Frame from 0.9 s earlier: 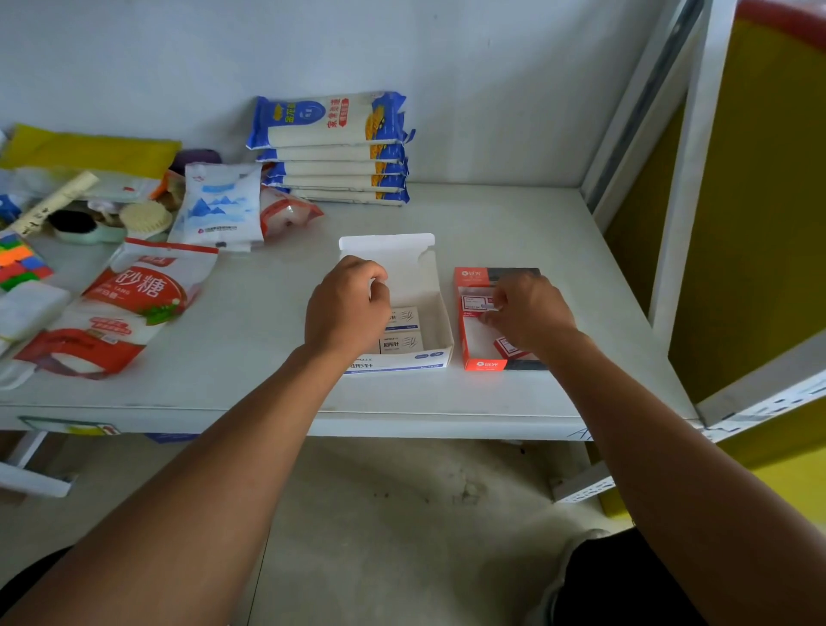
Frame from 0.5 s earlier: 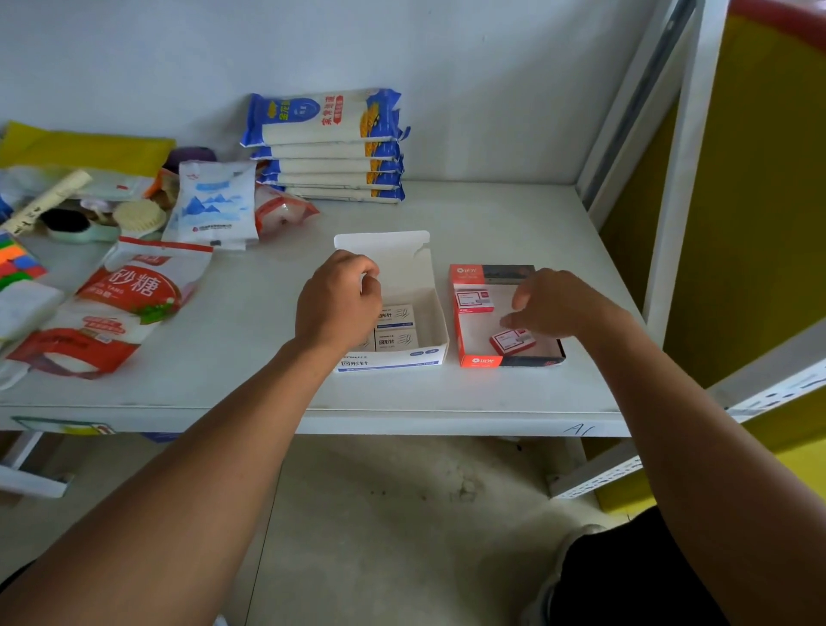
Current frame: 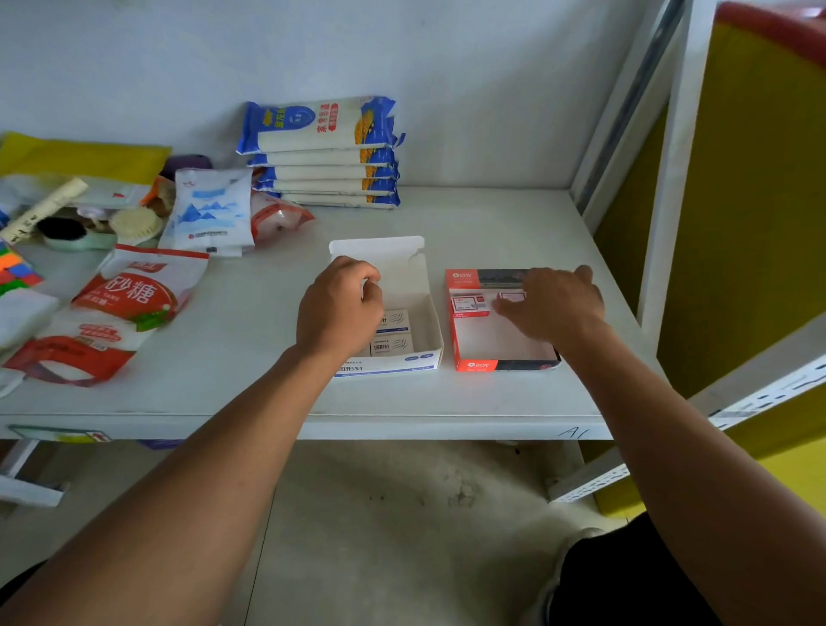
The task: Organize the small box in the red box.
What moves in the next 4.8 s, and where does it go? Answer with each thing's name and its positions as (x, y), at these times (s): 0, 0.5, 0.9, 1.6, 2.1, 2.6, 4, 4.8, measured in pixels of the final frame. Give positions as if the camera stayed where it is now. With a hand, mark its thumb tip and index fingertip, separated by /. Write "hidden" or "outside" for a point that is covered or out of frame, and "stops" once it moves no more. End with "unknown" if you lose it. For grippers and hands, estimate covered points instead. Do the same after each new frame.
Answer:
small red staple box: (510, 299) (509, 304) (506, 304) (496, 302) stops
left hand: (368, 284)/(378, 281) (368, 286)/(376, 282) (369, 286)/(377, 282) (368, 284)/(376, 282) (366, 285)/(373, 282) (356, 284)/(365, 279) (321, 334)/(319, 303) (346, 315)/(338, 289)
right hand: (494, 301)/(526, 283) (517, 317)/(526, 288) (515, 314)/(524, 292) (494, 309)/(531, 292) (467, 318)/(506, 289) (470, 315)/(511, 294) (408, 343)/(410, 311) (405, 351)/(406, 301)

